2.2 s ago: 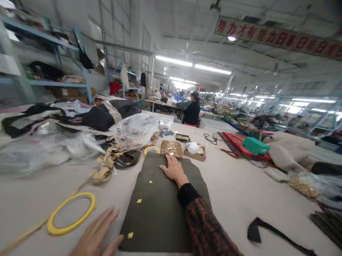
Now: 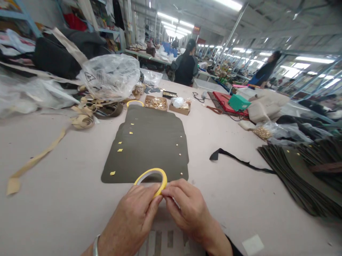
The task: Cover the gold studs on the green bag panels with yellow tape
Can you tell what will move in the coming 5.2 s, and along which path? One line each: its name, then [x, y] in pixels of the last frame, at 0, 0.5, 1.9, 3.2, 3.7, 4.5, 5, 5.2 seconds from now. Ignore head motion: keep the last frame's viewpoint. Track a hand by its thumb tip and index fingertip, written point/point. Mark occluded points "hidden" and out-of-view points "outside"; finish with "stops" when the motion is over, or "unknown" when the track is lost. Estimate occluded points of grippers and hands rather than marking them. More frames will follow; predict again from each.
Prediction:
yellow tape roll: [150, 184] [148, 182] [154, 163] [154, 163] [154, 163] [155, 175] [156, 168] [160, 167]
green bag panel: [145, 169] [145, 169] [145, 169] [145, 169] [142, 172] [138, 180] stops
left hand: [160, 198]/[166, 192] [160, 195]/[170, 191] [160, 175]/[163, 179] [160, 174]/[163, 178] [159, 174]/[163, 177] [164, 183]/[170, 171] [170, 177]/[172, 184] [170, 177]/[172, 182]
right hand: [170, 197]/[160, 197] [175, 194]/[168, 196] [183, 173]/[183, 178] [187, 175]/[183, 177] [182, 171]/[180, 175] [173, 184]/[166, 185] [176, 175]/[175, 178] [182, 165]/[184, 169]

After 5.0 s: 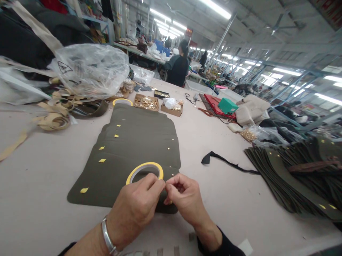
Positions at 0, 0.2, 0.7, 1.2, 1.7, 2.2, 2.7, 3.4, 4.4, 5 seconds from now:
yellow tape roll: [145, 178] [149, 175] [147, 175] [147, 175] [144, 174] [147, 178] [147, 174] [146, 175] [140, 168] [147, 176]
green bag panel: [136, 164] [136, 164] [136, 164] [136, 164] [129, 170] [131, 175] stops
green bag panel: [137, 152] [137, 152] [137, 152] [137, 152] [137, 152] [137, 152] [137, 152] [137, 152] [133, 159] [133, 165]
left hand: [160, 189]/[162, 197] [161, 188]/[163, 193] [156, 190]/[158, 194] [155, 190]/[158, 193] [156, 184]/[164, 173] [158, 189]/[164, 177] [160, 183]/[163, 189] [155, 190]/[157, 193] [152, 179]/[158, 176] [158, 187]/[164, 181]
right hand: [167, 184]/[167, 189] [174, 173]/[175, 176] [174, 174]/[172, 179] [175, 179]/[171, 182] [173, 183]/[171, 188] [166, 189]/[160, 191] [170, 176]/[168, 178] [171, 166]/[169, 168] [172, 177]/[170, 183] [167, 185]/[161, 188]

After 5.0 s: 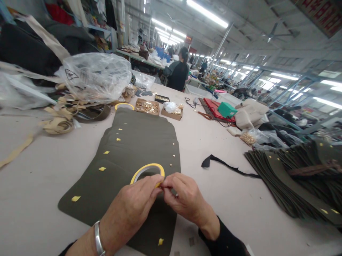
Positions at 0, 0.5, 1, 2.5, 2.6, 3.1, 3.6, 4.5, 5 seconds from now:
yellow tape roll: [148, 178] [151, 169] [149, 172] [150, 172] [150, 173] [155, 166] [147, 170] [146, 170] [146, 166]
left hand: [159, 189]/[164, 183] [161, 181]/[163, 185] [160, 185]/[160, 189] [160, 179]/[164, 166] [160, 182]/[165, 171] [167, 179]/[166, 186] [153, 184]/[157, 186] [154, 184]/[156, 187] [156, 178]/[160, 178]
right hand: [167, 187]/[162, 191] [173, 165]/[173, 168] [172, 164]/[169, 168] [169, 180]/[161, 180] [169, 182]/[163, 184] [174, 172]/[174, 176] [176, 174]/[178, 177] [178, 176]/[175, 178] [177, 176]/[175, 181]

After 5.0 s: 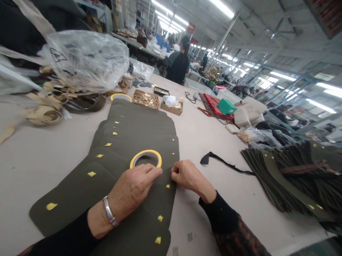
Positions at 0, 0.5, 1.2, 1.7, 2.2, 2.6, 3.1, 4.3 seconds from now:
yellow tape roll: [146, 163] [154, 167] [156, 158] [152, 162] [151, 162] [148, 163] [153, 161] [149, 151]
left hand: [156, 175]/[161, 175] [166, 179]/[169, 164] [167, 170]/[167, 175] [160, 175]/[162, 178] [160, 175]/[161, 179] [158, 174]/[160, 177] [164, 169]/[171, 154] [159, 162]/[161, 165]
right hand: [177, 173]/[174, 178] [173, 179]/[166, 180] [177, 161]/[177, 163] [175, 159]/[172, 162] [175, 162]/[172, 164] [175, 159]/[172, 161] [175, 169]/[170, 165] [177, 155]/[177, 158]

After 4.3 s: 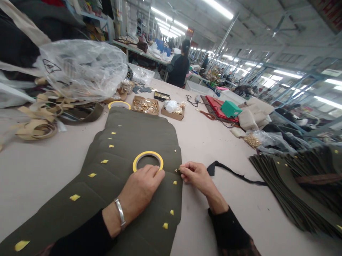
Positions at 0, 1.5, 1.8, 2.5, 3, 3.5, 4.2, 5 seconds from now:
yellow tape roll: [148, 165] [151, 167] [154, 171] stops
left hand: [159, 178]/[161, 181] [163, 175]/[167, 175] [166, 180]/[172, 163] [169, 185]/[169, 192] [162, 184]/[163, 187] [162, 185]/[163, 188] [160, 181]/[163, 184] [163, 184]/[168, 173]
right hand: [179, 168]/[179, 171] [178, 179]/[172, 182] [174, 182]/[168, 177] [175, 179]/[174, 182] [177, 165]/[175, 168] [181, 162]/[180, 159] [177, 171]/[173, 176] [172, 183]/[165, 186]

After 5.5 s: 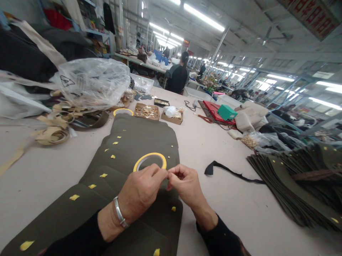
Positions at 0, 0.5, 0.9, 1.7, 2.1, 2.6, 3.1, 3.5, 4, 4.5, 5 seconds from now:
yellow tape roll: [150, 166] [145, 158] [141, 164] [141, 164] [140, 164] [144, 169] [150, 170] [145, 165] stops
left hand: [163, 178]/[164, 184] [156, 168]/[155, 170] [152, 174]/[152, 178] [153, 173]/[153, 177] [152, 173]/[153, 175] [156, 176]/[167, 161] [159, 182]/[165, 178] [159, 173]/[159, 179] [154, 179]/[156, 182] stops
right hand: [169, 174]/[168, 176] [172, 164]/[172, 168] [172, 175]/[171, 180] [173, 177]/[170, 181] [170, 175]/[170, 182] [171, 177]/[165, 175] [169, 182]/[162, 185] [168, 173]/[165, 176] [170, 170]/[169, 174] [172, 169]/[172, 163] [169, 171]/[169, 175]

